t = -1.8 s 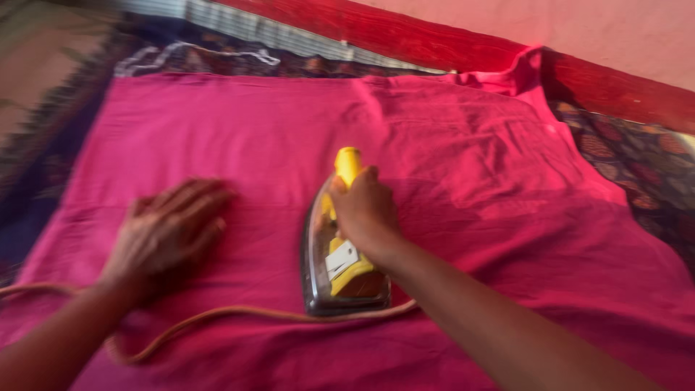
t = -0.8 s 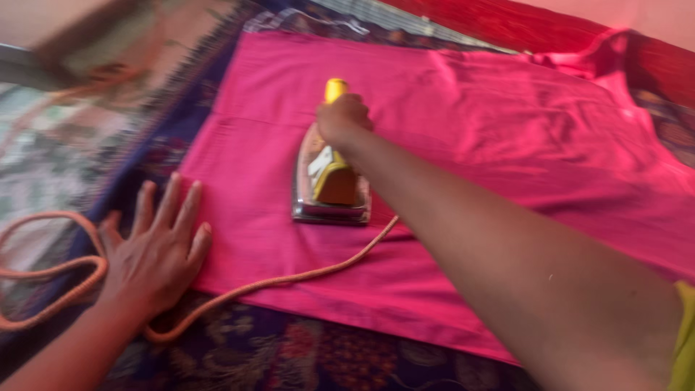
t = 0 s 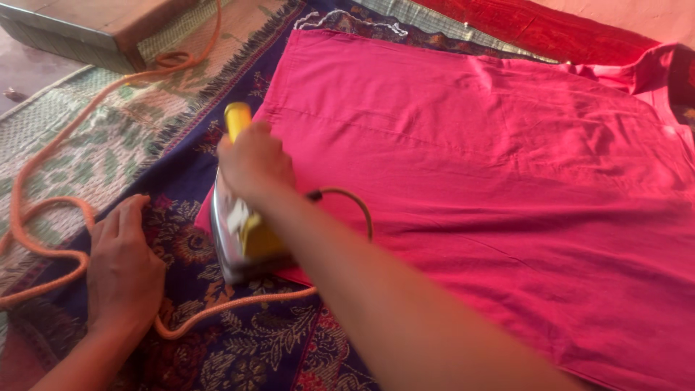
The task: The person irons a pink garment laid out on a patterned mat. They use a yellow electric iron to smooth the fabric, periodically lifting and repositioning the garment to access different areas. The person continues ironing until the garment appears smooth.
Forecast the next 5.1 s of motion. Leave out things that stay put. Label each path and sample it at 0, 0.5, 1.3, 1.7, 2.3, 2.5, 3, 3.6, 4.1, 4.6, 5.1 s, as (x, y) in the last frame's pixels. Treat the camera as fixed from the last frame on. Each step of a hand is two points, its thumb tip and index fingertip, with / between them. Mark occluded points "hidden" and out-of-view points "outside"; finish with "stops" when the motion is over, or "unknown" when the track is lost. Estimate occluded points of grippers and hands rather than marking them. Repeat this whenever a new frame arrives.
yellow electric iron: (250, 212) (242, 221) (288, 251) (356, 266) (412, 263) (430, 257) (493, 276) (527, 287) (524, 307) (462, 190) (461, 224)
left hand: (135, 239)/(142, 199) (89, 203)/(109, 194) (131, 169)/(139, 156) (282, 150)/(270, 122) (323, 199)/(312, 165) (310, 195)/(304, 160) (413, 212)/(408, 177) (413, 221)/(411, 184) (414, 204)/(408, 172) (386, 161)/(391, 142) (378, 150)/(365, 123)
right hand: (223, 135)/(257, 137) (210, 151)/(247, 148) (278, 173)/(308, 186) (364, 193)/(384, 210) (426, 200)/(447, 217) (447, 189)/(466, 209) (525, 205)/(538, 227) (555, 218)/(574, 236) (522, 238)/(531, 244) (467, 131)/(480, 138) (455, 168)/(464, 177)

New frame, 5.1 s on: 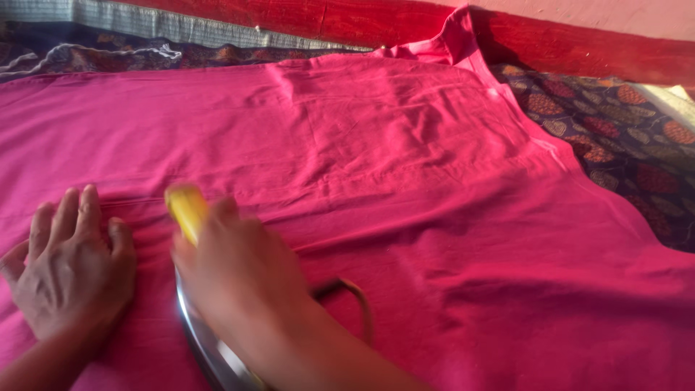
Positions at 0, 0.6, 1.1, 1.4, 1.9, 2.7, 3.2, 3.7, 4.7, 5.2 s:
yellow electric iron: (230, 310) (389, 284) (397, 307) (376, 227) outside outside (613, 374) outside outside outside
left hand: (118, 222)/(85, 188) (202, 252)/(212, 206) (298, 236)/(290, 192) (303, 241)/(273, 193) (358, 263)/(375, 217) (359, 251)/(346, 212) (481, 308)/(468, 252) (471, 290)/(461, 243) (483, 299)/(507, 260) (510, 285)/(507, 233)
right hand: (183, 237)/(224, 233) (370, 202)/(397, 204) (385, 218)/(409, 218) (374, 153)/(399, 161) (457, 351)/(491, 360) (582, 351)/(593, 367) (635, 283)/(649, 296) outside outside outside

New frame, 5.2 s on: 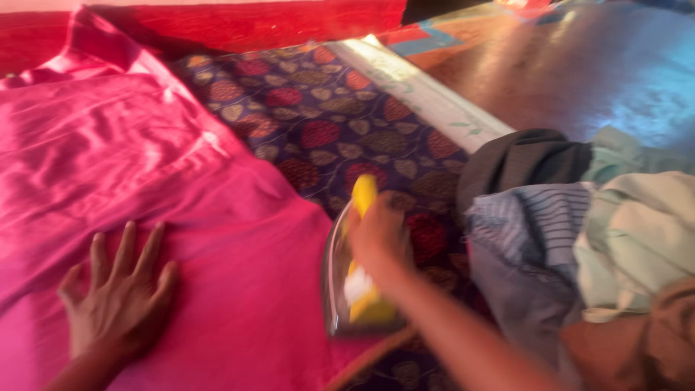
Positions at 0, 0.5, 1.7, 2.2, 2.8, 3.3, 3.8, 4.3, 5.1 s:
yellow electric iron: (364, 269) (335, 309) (185, 198) (124, 263) (101, 214) outside outside outside (118, 132)
left hand: (171, 270)/(153, 221) (178, 231)/(150, 189) (38, 214)/(17, 188) outside outside outside outside outside outside
right hand: (350, 206)/(378, 204) (318, 252)/(346, 249) (136, 141)/(170, 141) (100, 251)/(132, 212) (54, 164)/(79, 174) outside outside outside (66, 89)/(89, 96)

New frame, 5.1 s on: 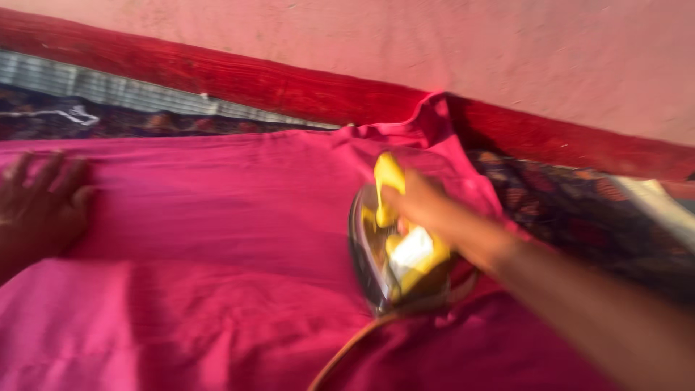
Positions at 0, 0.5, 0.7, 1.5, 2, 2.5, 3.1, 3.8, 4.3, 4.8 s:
yellow electric iron: (400, 241) (422, 267) (468, 334) (469, 256) (472, 320) (429, 188) (383, 214) (468, 234) (469, 301) outside
left hand: (100, 190)/(88, 169) (316, 251)/(315, 219) (316, 243)/(317, 207) (336, 220)/(331, 184) (314, 183)/(307, 166) (303, 185)/(297, 155) (287, 151)/(281, 160) (302, 154)/(288, 141) (316, 263)/(317, 229) outside/(265, 323)
right hand: (382, 192)/(386, 199) (404, 211)/(416, 215) (452, 265)/(464, 265) (469, 197)/(473, 213) (451, 272)/(452, 253) (420, 144)/(429, 149) (365, 168)/(375, 168) (464, 183)/(473, 192) (463, 236)/(481, 244) outside

